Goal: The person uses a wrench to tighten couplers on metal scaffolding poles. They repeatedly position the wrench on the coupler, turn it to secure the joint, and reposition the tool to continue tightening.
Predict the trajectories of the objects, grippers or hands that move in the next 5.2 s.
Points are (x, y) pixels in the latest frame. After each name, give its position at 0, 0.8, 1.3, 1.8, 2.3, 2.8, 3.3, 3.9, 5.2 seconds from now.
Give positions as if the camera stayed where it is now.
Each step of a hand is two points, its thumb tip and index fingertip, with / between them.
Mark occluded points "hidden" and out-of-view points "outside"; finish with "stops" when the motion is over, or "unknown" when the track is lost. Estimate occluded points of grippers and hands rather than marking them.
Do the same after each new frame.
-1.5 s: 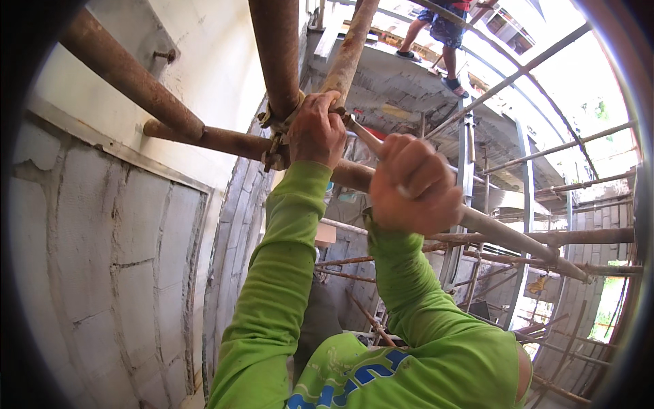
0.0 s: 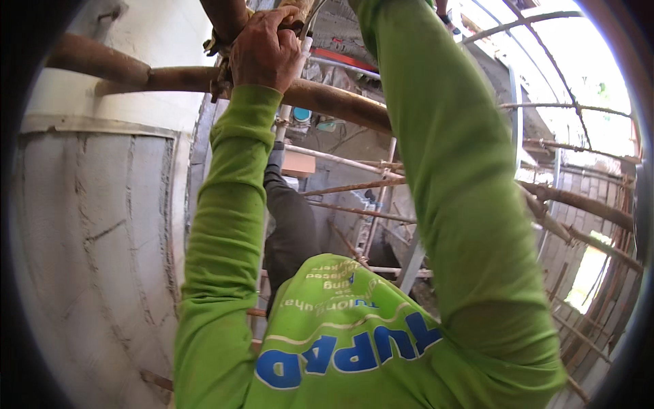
silver combination wrench: (317, 10) outside (386, 52) (336, 33) (326, 18) outside outside outside outside
left hand: (282, 31)/(294, 13) (276, 30)/(286, 10) (278, 29)/(287, 9) (280, 28)/(289, 9) (280, 28)/(287, 8) (277, 29)/(285, 7) (284, 33)/(288, 11) (287, 34)/(279, 15) (260, 26)/(257, 21)
right hand: outside outside (524, 89)/(466, 93) (449, 31)/(405, 61) outside/(384, 15) outside outside outside outside

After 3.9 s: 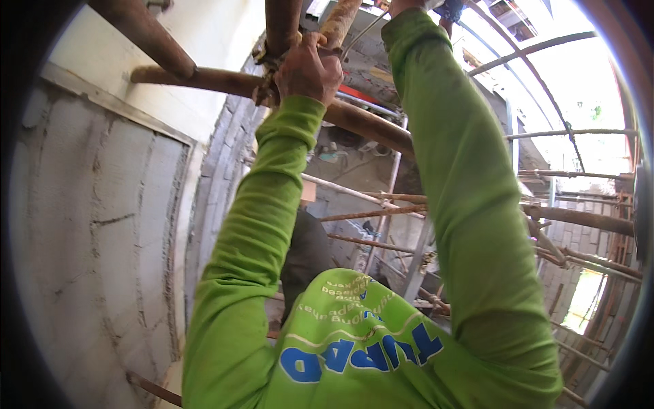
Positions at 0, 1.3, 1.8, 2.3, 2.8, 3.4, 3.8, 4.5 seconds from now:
silver combination wrench: (370, 27) (367, 26) (402, 92) (194, 105) (237, 64) (233, 75) (239, 86) (177, 90)
left hand: (325, 58)/(319, 41) (305, 47)/(302, 42) (393, 76)/(418, 105) (218, 84)/(230, 78) (231, 66)/(225, 78) (225, 87)/(236, 75) (234, 101)/(230, 81) (191, 80)/(216, 92)
right hand: outside outside (362, 170)/(386, 168) (388, 118)/(398, 109) (382, 123)/(393, 123) stops

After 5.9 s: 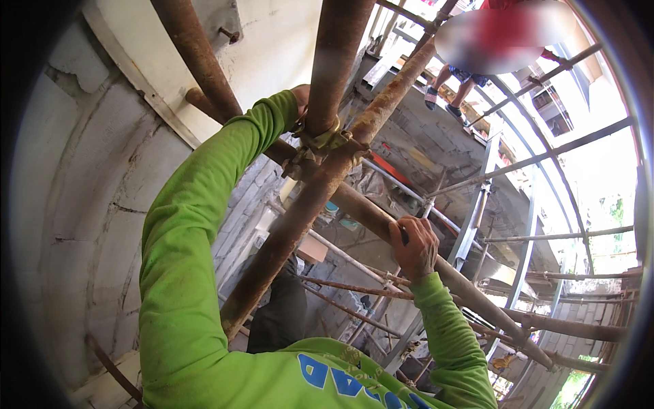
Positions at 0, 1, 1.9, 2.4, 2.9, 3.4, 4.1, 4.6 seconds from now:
silver combination wrench: hidden (227, 139) (265, 110) (254, 123) (243, 135) (246, 123) (251, 100) hidden
left hand: (326, 77)/(333, 85) (215, 120)/(242, 121) (275, 107)/(273, 118) (286, 108)/(290, 111) (263, 98)/(267, 112) (280, 120)/(283, 116) (265, 77)/(267, 83) (314, 67)/(318, 71)
right hand: (393, 226)/(401, 227) (394, 225)/(402, 226) (380, 224)/(384, 226) (370, 217)/(380, 216) (371, 217)/(377, 217) (373, 221)/(376, 220) (390, 222)/(400, 229) (390, 224)/(400, 229)

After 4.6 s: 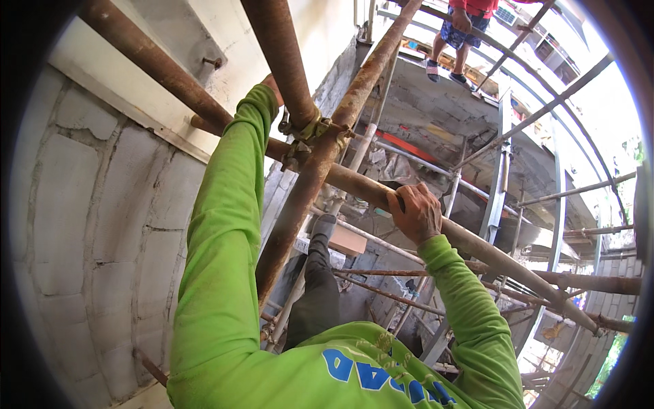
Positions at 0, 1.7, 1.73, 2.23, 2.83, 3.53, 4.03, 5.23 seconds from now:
silver combination wrench: hidden (276, 90) (278, 94) (312, 76) (261, 103) (232, 148) (284, 103) (251, 151)
left hand: (294, 69)/(299, 72) (277, 59)/(282, 62) (281, 60)/(286, 63) (304, 81)/(310, 84) (253, 77)/(256, 87) (192, 129)/(208, 145) (288, 52)/(289, 60) (218, 149)/(232, 163)

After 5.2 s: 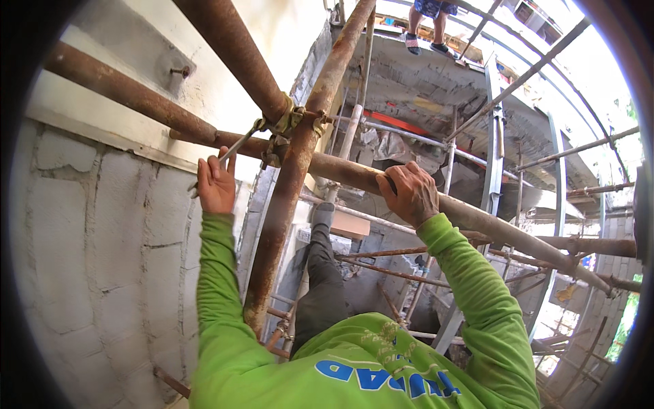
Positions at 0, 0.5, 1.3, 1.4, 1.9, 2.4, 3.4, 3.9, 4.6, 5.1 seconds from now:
silver combination wrench: (229, 154) (204, 128) (251, 102) (255, 102) (270, 66) (254, 104) (226, 153) (230, 89) (258, 111) (257, 112)
left hand: (196, 158)/(211, 170) (166, 104)/(176, 125) (263, 44)/(262, 57) (266, 45)/(264, 57) (282, 49)/(276, 59) (243, 40)/(246, 48) (187, 167)/(206, 170) (209, 33)/(219, 55) (254, 36)/(262, 48) (252, 32)/(261, 41)

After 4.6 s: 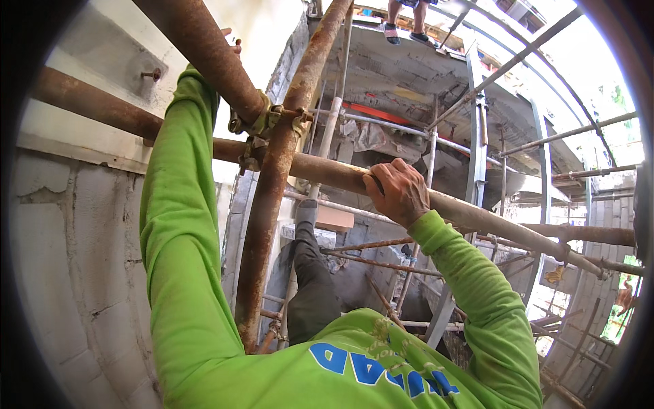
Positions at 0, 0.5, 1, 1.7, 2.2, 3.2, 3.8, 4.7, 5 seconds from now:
silver combination wrench: (233, 110) (233, 112) (197, 167) (187, 99) (231, 111) (191, 126) (188, 135) (214, 88) (236, 114)
left hand: (228, 32)/(236, 43) (225, 27)/(234, 37) (139, 176)/(167, 206) (168, 33)/(168, 56) (234, 19)/(231, 37) (133, 111)/(150, 131) (129, 144)/(144, 139) (197, 21)/(198, 36) (246, 24)/(232, 35)
right hand: (368, 179)/(380, 181) (369, 178)/(382, 181) (369, 175)/(381, 177) (366, 180)/(379, 177) (366, 180)/(381, 179) (368, 176)/(380, 177) (361, 184)/(363, 181) (366, 179)/(380, 179) (364, 179)/(380, 179)

